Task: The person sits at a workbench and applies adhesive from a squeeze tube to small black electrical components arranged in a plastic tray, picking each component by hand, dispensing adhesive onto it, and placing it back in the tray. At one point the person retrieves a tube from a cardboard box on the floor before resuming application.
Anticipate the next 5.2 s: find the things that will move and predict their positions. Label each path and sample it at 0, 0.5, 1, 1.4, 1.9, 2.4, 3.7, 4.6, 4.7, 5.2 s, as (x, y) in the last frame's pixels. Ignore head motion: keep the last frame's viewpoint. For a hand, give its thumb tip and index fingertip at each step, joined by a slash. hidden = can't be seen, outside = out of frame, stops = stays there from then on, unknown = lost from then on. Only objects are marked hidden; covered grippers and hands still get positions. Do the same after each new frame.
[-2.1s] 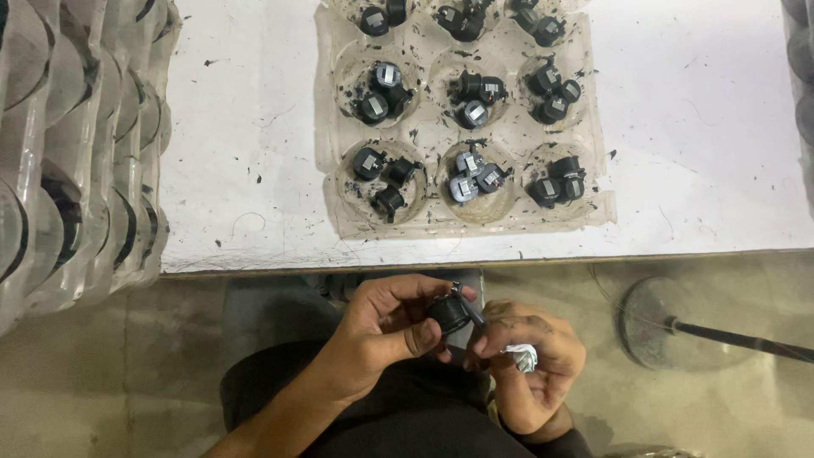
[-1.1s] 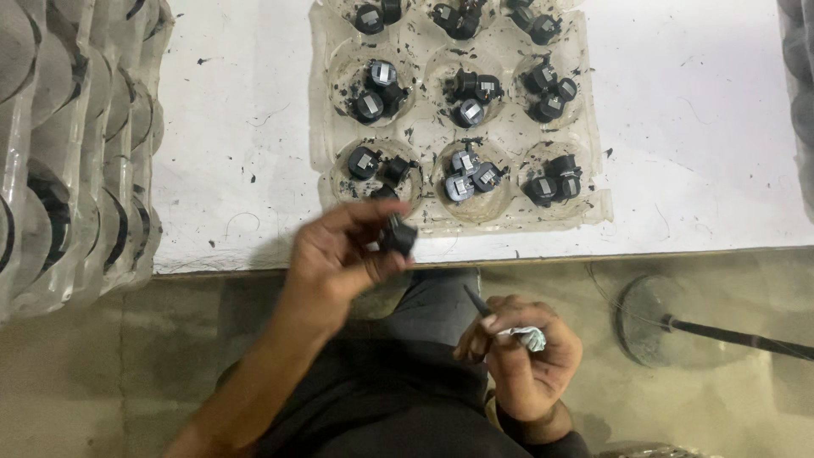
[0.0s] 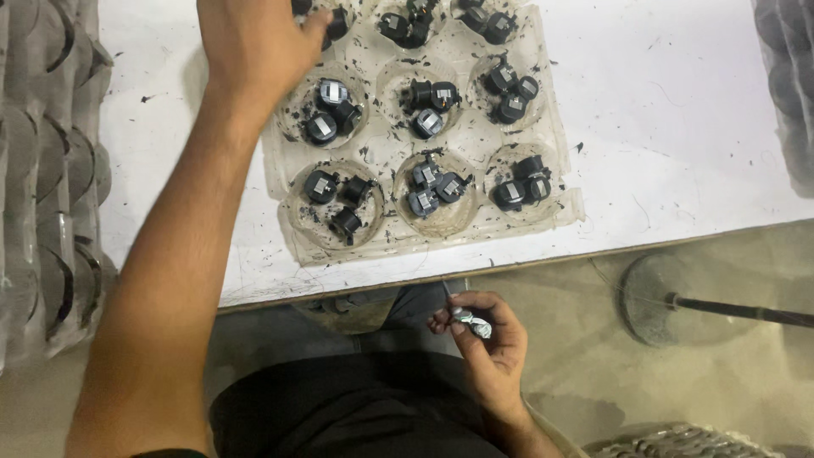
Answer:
crumpled adhesive tube with dark nozzle: (469, 319) (426, 366) (366, 371) (350, 349) (400, 295) (400, 271) (188, 270) hidden hidden hidden
left hand: (330, 36)/(310, 18) (383, 365)/(375, 344) (367, 374)/(353, 349) (353, 353)/(350, 328) (400, 291)/(393, 277) (403, 270)/(389, 261) (176, 255)/(185, 255) (228, 278)/(216, 279) (242, 282)/(230, 282) (197, 227)/(184, 225)
right hand: (455, 325)/(454, 303) (410, 375)/(447, 357) (373, 381)/(390, 370) (370, 360)/(383, 341) (426, 309)/(457, 300) (411, 290)/(415, 265) (323, 253)/(307, 236) (322, 230)/(310, 224) (320, 223)/(308, 215) (336, 150)/(324, 140)

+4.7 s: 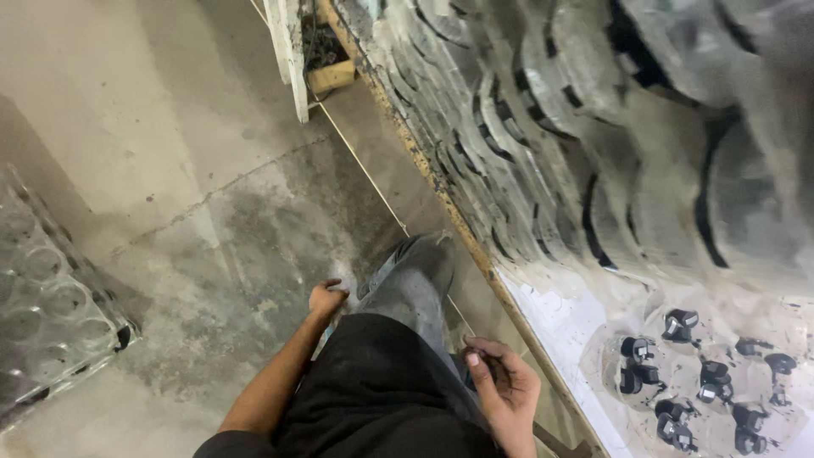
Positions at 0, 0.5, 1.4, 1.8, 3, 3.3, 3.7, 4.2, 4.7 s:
left hand: (358, 280)/(347, 263) (394, 231)/(385, 214) (330, 174)/(314, 147) (296, 110)/(292, 84) outside outside outside outside outside
right hand: (474, 360)/(473, 343) (551, 358)/(555, 348) (612, 272)/(559, 264) (619, 354)/(588, 332) (345, 202)/(342, 195) outside outside outside outside

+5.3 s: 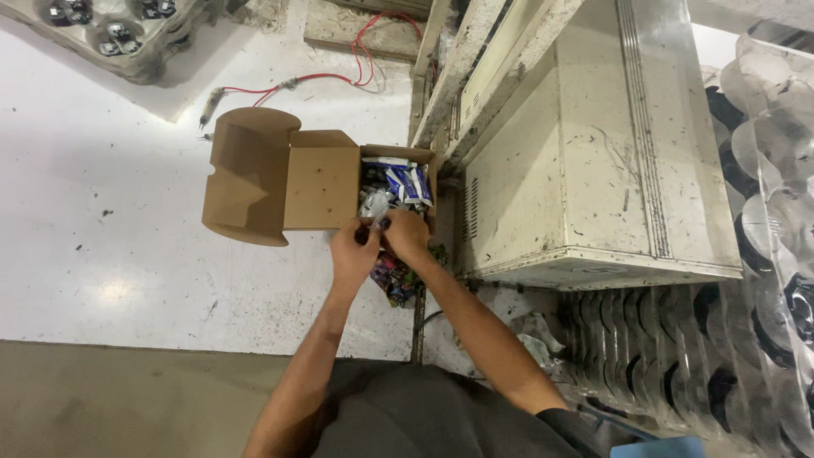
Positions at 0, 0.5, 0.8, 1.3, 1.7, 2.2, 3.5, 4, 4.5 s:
clear plastic nozzle: hidden hidden hidden (406, 301) (377, 343) (386, 348) (360, 358) (378, 354) (367, 361)
small metal blade: hidden hidden hidden hidden hidden hidden (455, 360) (411, 373) (381, 356)
left hand: (382, 212)/(378, 209) (378, 204)/(375, 203) (372, 191)/(371, 193) (408, 300)/(405, 282) (402, 344)/(398, 334) (393, 344)/(385, 332) (376, 348)/(371, 338) (379, 351)/(380, 346) (368, 366)/(365, 362)
right hand: (363, 212)/(368, 211) (353, 201)/(366, 204) (376, 208)/(376, 195) (406, 300)/(412, 291) (426, 346)/(438, 329) (408, 322)/(409, 316) (440, 361)/(458, 350) (409, 362)/(404, 357) (382, 358)/(385, 348)

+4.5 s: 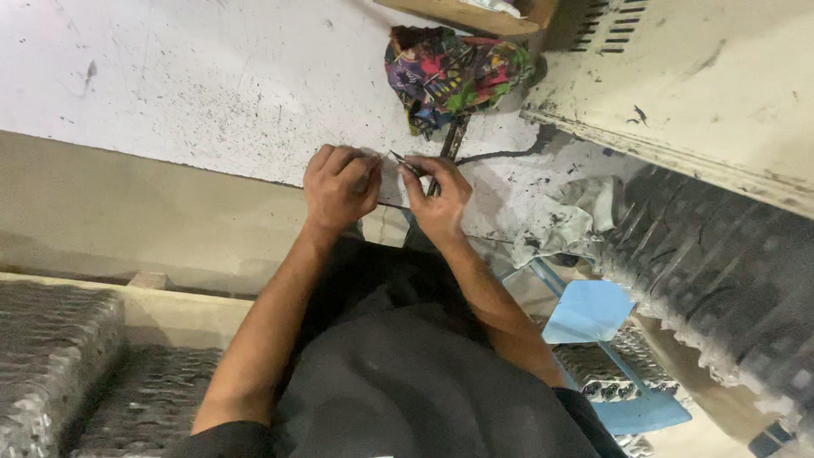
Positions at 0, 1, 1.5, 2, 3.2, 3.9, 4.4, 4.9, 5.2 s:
clear plastic nozzle: (378, 159) (379, 168) (379, 168) (380, 165) (444, 179) (496, 244) hidden hidden hidden
small metal blade: (402, 162) (394, 169) (394, 167) (389, 159) hidden (419, 142) (419, 142) hidden hidden
left hand: (377, 164)/(375, 161) (375, 171)/(372, 173) (374, 175)/(375, 173) (376, 175)/(378, 167) (413, 181)/(444, 177) (481, 239)/(501, 239) (506, 276)/(513, 271) (481, 239)/(471, 224) (493, 229)/(469, 223)
right hand: (400, 160)/(408, 149) (401, 181)/(397, 171) (402, 180)/(395, 170) (401, 174)/(391, 162) (461, 184)/(445, 185) (506, 256)/(508, 253) (515, 351)/(526, 350) (561, 360)/(593, 354) (654, 349)/(681, 340)

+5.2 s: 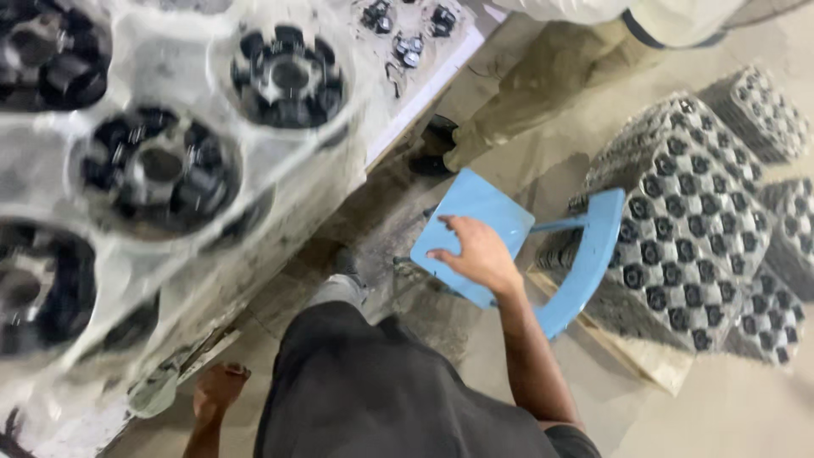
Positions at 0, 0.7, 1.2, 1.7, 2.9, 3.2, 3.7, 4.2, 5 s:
full white and blue adhesive tube: hidden (180, 13) (161, 17) (276, 90) (431, 218) (423, 236) (418, 237) (416, 222) (429, 182)
clear plastic nozzle: hidden hidden hidden (378, 239) hidden hidden hidden hidden (407, 202)
left hand: (256, 354)/(243, 373) (320, 306)/(323, 319) (343, 262)/(345, 269) (379, 229)/(372, 233) (425, 243)/(424, 238) (416, 253)/(413, 252) (413, 252)/(404, 254) (306, 299)/(310, 290) (410, 200)/(404, 197)
right hand: (432, 257)/(441, 221) (309, 82)/(301, 58) (155, 44)/(144, 1) (294, 80)/(278, 77) (433, 230)/(432, 232) (434, 236)/(418, 233) (426, 245)/(412, 241) (418, 231)/(407, 223) (430, 189)/(420, 177)

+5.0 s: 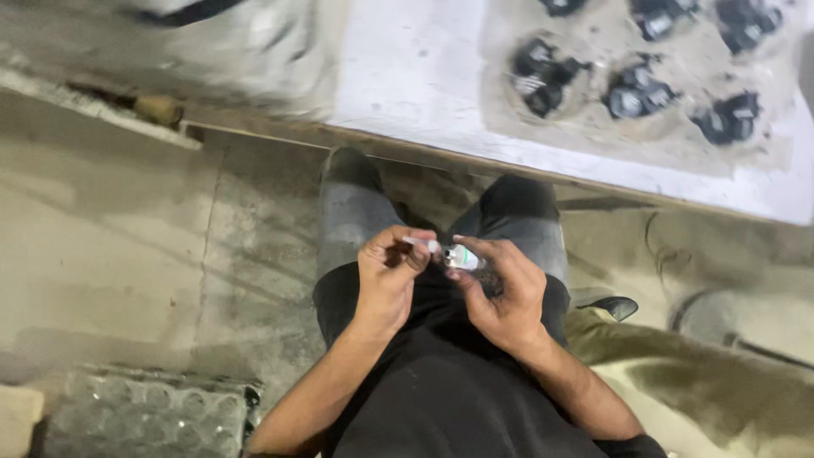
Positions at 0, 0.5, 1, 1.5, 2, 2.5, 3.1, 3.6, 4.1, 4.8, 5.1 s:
full white and blue adhesive tube: (463, 258) (483, 266) (484, 262) (464, 285) (489, 270) (537, 249) (796, 119) (771, 120) (750, 116) (758, 140) outside
clear plastic nozzle: (421, 243) (450, 255) (453, 242) (427, 253) (443, 249) (499, 205) outside (802, 59) (760, 56) (774, 85) outside
left hand: (426, 246)/(428, 235) (458, 256)/(452, 251) (471, 256)/(451, 197) (453, 257)/(431, 196) (468, 253)/(430, 218) (554, 227)/(534, 140) (358, 219)/(330, 222) (357, 219)/(337, 228) (482, 75)/(453, 74) outside outside
right hand: (459, 267)/(465, 240) (475, 273)/(492, 245) (462, 267)/(469, 243) (461, 296)/(443, 288) (488, 283)/(499, 250) (546, 266)/(525, 250) (785, 125)/(761, 127) (767, 121)/(751, 116) (746, 118)/(734, 115) (753, 142)/(737, 145) outside

